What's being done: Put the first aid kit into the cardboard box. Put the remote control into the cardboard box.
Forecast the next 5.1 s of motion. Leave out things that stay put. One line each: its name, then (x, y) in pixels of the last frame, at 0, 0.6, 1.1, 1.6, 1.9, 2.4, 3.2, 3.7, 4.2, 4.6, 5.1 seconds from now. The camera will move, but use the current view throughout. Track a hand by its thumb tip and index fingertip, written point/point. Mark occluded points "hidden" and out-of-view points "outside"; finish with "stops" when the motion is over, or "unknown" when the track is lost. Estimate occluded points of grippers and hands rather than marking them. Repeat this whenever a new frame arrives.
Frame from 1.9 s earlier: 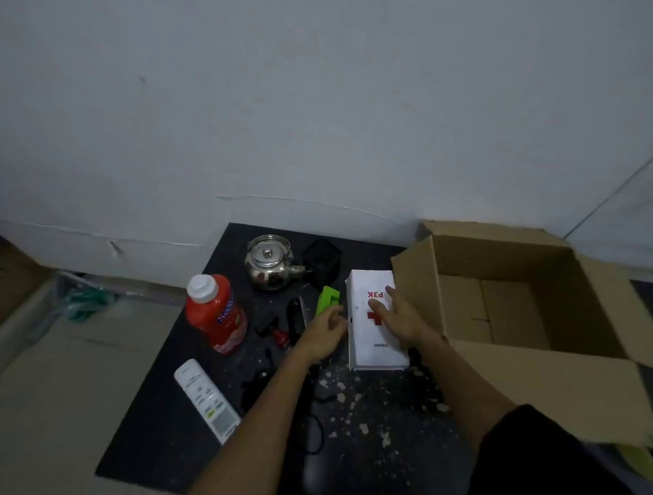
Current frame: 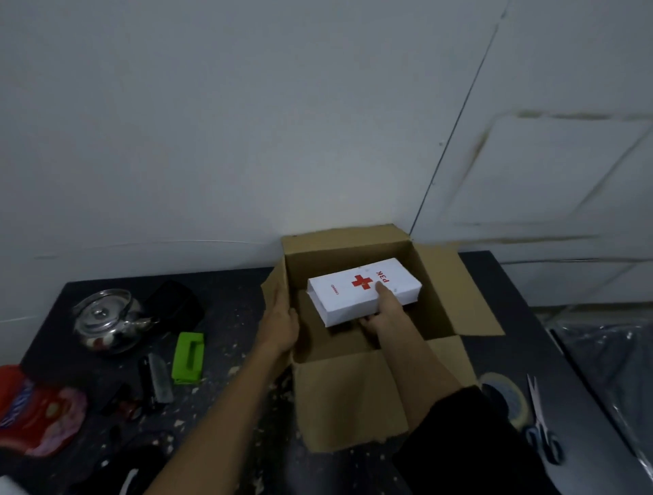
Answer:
white remote control: outside outside outside outside outside outside (240, 319) (322, 294) (307, 309) (299, 315) (301, 319)
left hand: (293, 307)/(283, 277) (288, 305)/(277, 275) (257, 297)/(240, 279) (93, 408)/(88, 391) outside outside (204, 357)/(208, 315) (299, 274)/(293, 252) (289, 300)/(272, 282) stops

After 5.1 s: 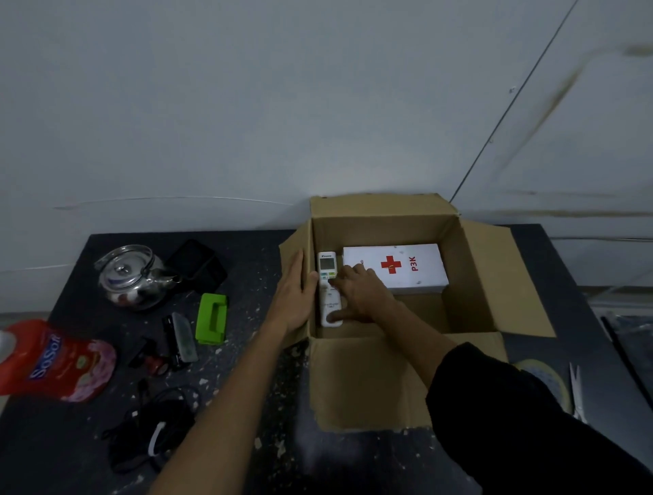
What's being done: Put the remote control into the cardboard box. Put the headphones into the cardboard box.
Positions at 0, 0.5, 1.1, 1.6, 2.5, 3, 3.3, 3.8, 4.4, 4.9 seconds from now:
black corded device with bundled cable: (149, 433) (149, 433) (149, 433) (159, 437) (184, 436) (231, 314) (333, 276) (367, 286) (356, 312) (356, 325)
left hand: (315, 269)/(299, 246) (314, 269)/(297, 246) (285, 292)/(270, 272) (164, 429)/(137, 413) (206, 448)/(168, 433) (263, 309)/(207, 280) (355, 295)/(315, 248) (326, 281)/(298, 257) (325, 290)/(301, 258) (318, 289)/(300, 257)
right hand: (326, 314)/(331, 275) (335, 319)/(327, 277) (330, 282)/(341, 258) (258, 331)/(279, 281) (261, 333)/(276, 292) (293, 292)/(291, 267) (321, 258)/(339, 229) (361, 266)/(392, 234) (339, 303)/(343, 270) (341, 336)/(326, 298)

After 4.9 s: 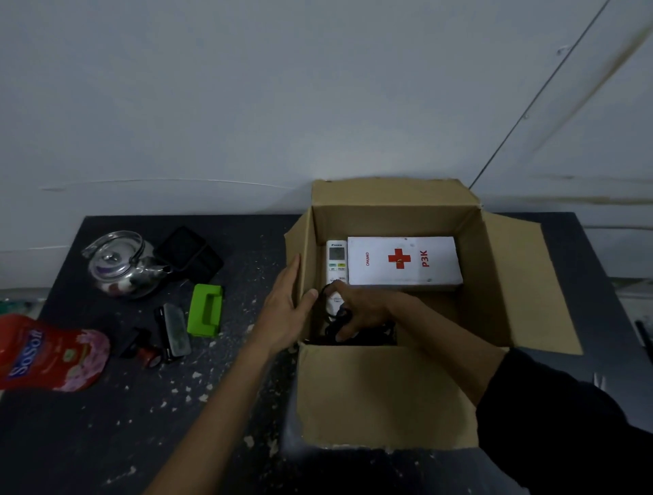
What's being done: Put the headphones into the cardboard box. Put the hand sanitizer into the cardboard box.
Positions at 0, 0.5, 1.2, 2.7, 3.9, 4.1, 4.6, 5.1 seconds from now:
black corded device with bundled cable: (355, 326) (353, 323) (345, 329) hidden (335, 317) stops
red bottle with white cap: (46, 354) (46, 354) (46, 354) (46, 354) (77, 284) (172, 252) (396, 293) (400, 311)
left hand: (314, 287)/(295, 251) (315, 286)/(298, 252) (314, 286)/(297, 250) (158, 328)/(155, 310) (27, 298)/(25, 284) (129, 260)/(133, 248) (339, 309)/(330, 283) (321, 315)/(320, 283)
right hand: (339, 338)/(325, 294) (351, 309)/(345, 290) (330, 327)/(327, 316) (185, 307)/(194, 262) (54, 352)/(79, 244) (161, 305)/(180, 207) (401, 330)/(399, 259) (406, 333)/(397, 283)

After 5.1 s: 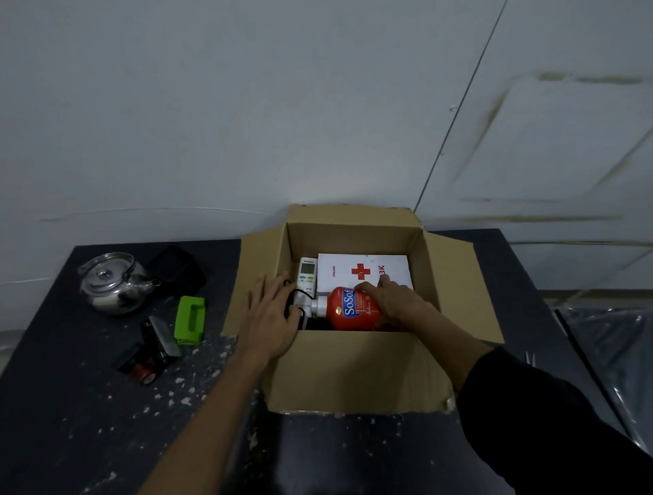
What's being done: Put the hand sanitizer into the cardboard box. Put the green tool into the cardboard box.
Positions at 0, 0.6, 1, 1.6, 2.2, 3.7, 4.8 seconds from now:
green hole punch: (190, 319) (190, 319) (190, 319) (188, 319) (191, 324) (320, 246) (331, 259)
black and grey stapler: (160, 340) (160, 340) (160, 340) (156, 338) (164, 331) (268, 233) (313, 246)
left hand: (293, 304)/(292, 282) (297, 305)/(297, 289) (220, 312)/(220, 291) (151, 347)/(139, 340) (151, 334)/(160, 350) (275, 237)/(272, 244) (306, 261)/(300, 252)
right hand: (368, 325)/(358, 284) (361, 327)/(357, 288) (272, 288)/(279, 259) (166, 336)/(186, 308) (166, 319)/(183, 336) (304, 238)/(309, 239) (325, 247)/(324, 253)

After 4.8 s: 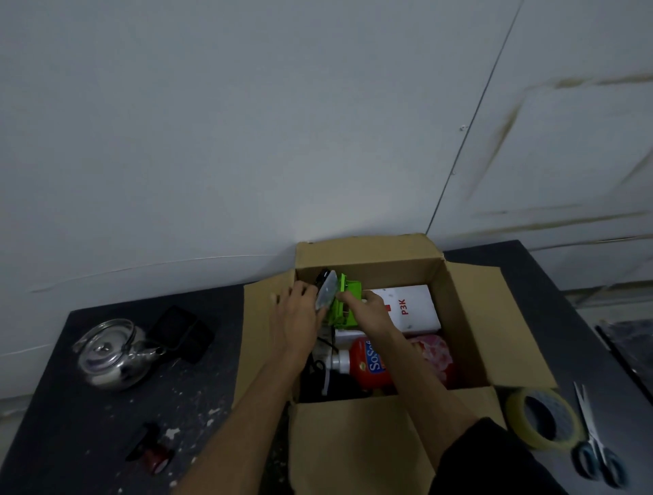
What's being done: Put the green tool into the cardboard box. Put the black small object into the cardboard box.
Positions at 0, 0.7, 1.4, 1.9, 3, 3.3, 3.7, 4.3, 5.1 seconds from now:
green hole punch: (347, 301) (337, 310) (336, 311) (336, 310) (322, 313) stops
black and grey stapler: (325, 289) (319, 298) (315, 297) (309, 310) stops
small red and black stamp: (151, 450) (151, 450) (151, 450) (151, 450) (151, 450) (151, 450) (151, 450) (151, 451) (202, 353)
left hand: (321, 311)/(314, 301) (330, 315)/(315, 309) (328, 321)/(316, 310) (331, 312)/(290, 267) (300, 320)/(284, 291) (298, 320)/(279, 305) (229, 352)/(225, 340) (133, 476)/(123, 460) (148, 369)/(131, 347)
right hand: (341, 294)/(340, 300) (342, 309)/(342, 303) (347, 307)/(346, 294) (332, 305)/(349, 290) (331, 304)/(335, 297) (329, 303)/(335, 300) (273, 311)/(275, 305) (145, 468)/(164, 441) (181, 373)/(196, 371)

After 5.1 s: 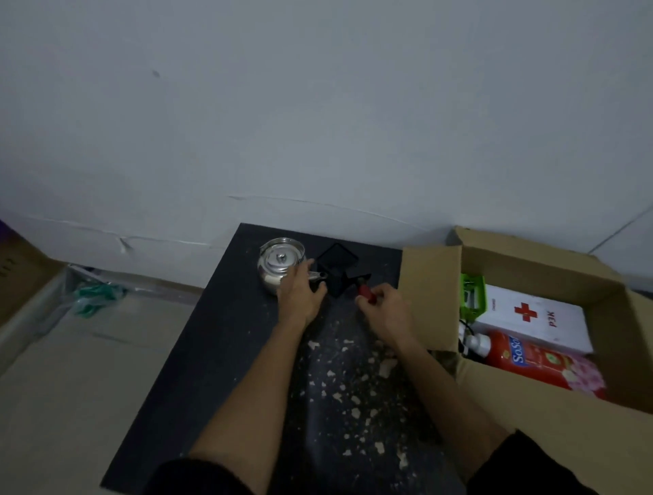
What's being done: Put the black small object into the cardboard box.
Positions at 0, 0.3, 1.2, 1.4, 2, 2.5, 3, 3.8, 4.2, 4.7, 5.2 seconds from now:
small red and black stamp: (362, 289) (391, 277) (460, 248) (491, 252) (560, 297) (556, 305) (562, 305) (579, 306) (578, 304) hidden hidden
black square pen holder: (336, 267) (341, 262) (440, 257) (481, 260) (560, 296) (555, 307) (559, 306) (581, 308) (579, 307) (538, 296) (547, 303)
left hand: (324, 284)/(311, 263) (353, 272)/(324, 243) (463, 281)/(433, 209) (512, 283)/(482, 207) (590, 314)/(574, 253) (571, 315)/(554, 268) (570, 317)/(558, 281) (577, 325)/(557, 299) (586, 317)/(566, 271) (530, 306)/(526, 286) (551, 297)/(534, 283)
right hand: (357, 297)/(367, 299) (389, 281)/(397, 286) (458, 252)/(471, 235) (491, 256)/(503, 239) (605, 290)/(588, 281) (601, 299)/(589, 292) (610, 296)/(597, 289) (629, 307)/(629, 295) (624, 304)/(622, 288) (571, 310)/(567, 289) (579, 315)/(579, 298)

